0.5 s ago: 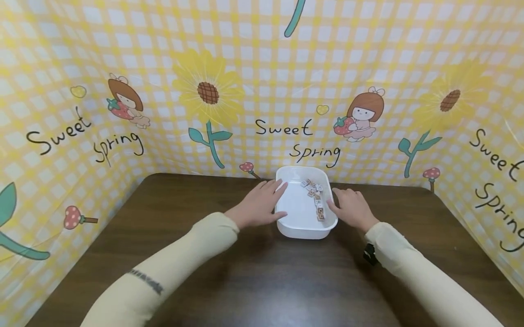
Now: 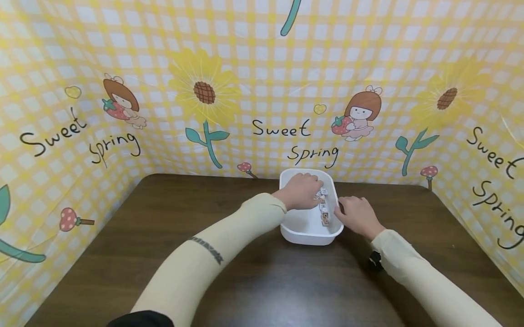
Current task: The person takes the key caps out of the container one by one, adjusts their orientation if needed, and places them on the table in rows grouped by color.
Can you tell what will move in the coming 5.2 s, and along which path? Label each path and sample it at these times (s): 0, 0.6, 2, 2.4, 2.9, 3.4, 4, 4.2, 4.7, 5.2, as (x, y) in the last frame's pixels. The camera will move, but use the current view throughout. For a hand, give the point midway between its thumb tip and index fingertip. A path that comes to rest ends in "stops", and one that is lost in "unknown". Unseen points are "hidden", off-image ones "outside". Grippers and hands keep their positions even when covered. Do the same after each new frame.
white keycap: hidden hidden hidden hidden hidden (310, 182) (252, 210) (241, 213) (211, 222) (209, 229)
left hand: (309, 194) (319, 189) (316, 189) (321, 180) (331, 161) (302, 183) (248, 209) (236, 213) (206, 222) (205, 229)
right hand: (328, 208) (337, 214) (336, 211) stops

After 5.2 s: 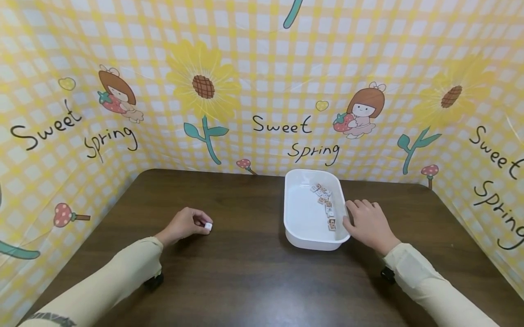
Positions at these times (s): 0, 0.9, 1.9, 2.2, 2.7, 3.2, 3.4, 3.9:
left hand: (203, 227) (200, 227) (279, 176) (321, 175) (321, 182) (321, 186) stops

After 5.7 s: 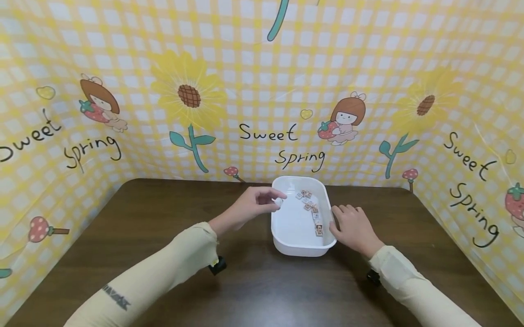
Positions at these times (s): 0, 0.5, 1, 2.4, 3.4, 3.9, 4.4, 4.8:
white plastic container: (303, 217) (300, 228) (302, 233) stops
white keycap: (278, 202) (262, 215) (245, 223) (179, 235) stops
left hand: (274, 202) (257, 215) (240, 224) (174, 234) (173, 234) (234, 197) (309, 184) (310, 204)
right hand: (321, 215) (322, 227) (325, 233) stops

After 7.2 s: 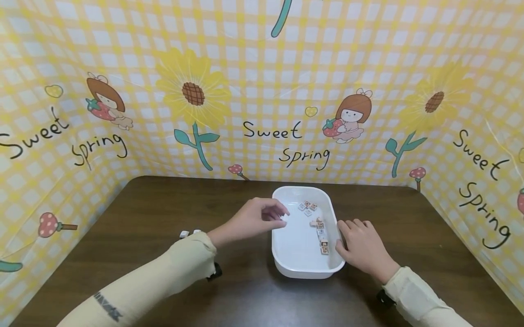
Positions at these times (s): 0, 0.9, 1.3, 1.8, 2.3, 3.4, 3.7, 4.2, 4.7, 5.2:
white keycap: (284, 219) (244, 220) (235, 219) (203, 208) (181, 211) (170, 214) (171, 217) (172, 234) stops
left hand: (278, 219) (238, 223) (229, 220) (201, 209) (180, 212) (168, 215) (167, 216) (168, 235) stops

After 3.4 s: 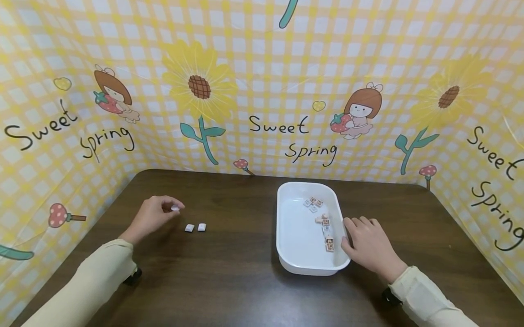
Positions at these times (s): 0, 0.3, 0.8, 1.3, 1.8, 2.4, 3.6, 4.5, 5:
white keycap: (175, 208) (177, 211) (178, 228) stops
left hand: (174, 209) (173, 210) (174, 228) (174, 226) (175, 226) (216, 188) (301, 196) (303, 196) (320, 193)

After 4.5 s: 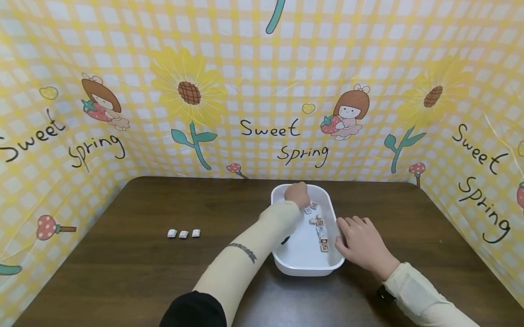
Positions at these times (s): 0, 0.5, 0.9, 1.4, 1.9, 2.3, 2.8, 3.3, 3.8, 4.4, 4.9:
white keycap: hidden (321, 193) (307, 201) (281, 217) (255, 225) (232, 225) (206, 219) (206, 229) stops
left hand: (296, 198) (313, 193) (299, 203) (275, 219) (253, 229) (228, 226) (200, 221) (200, 230) stops

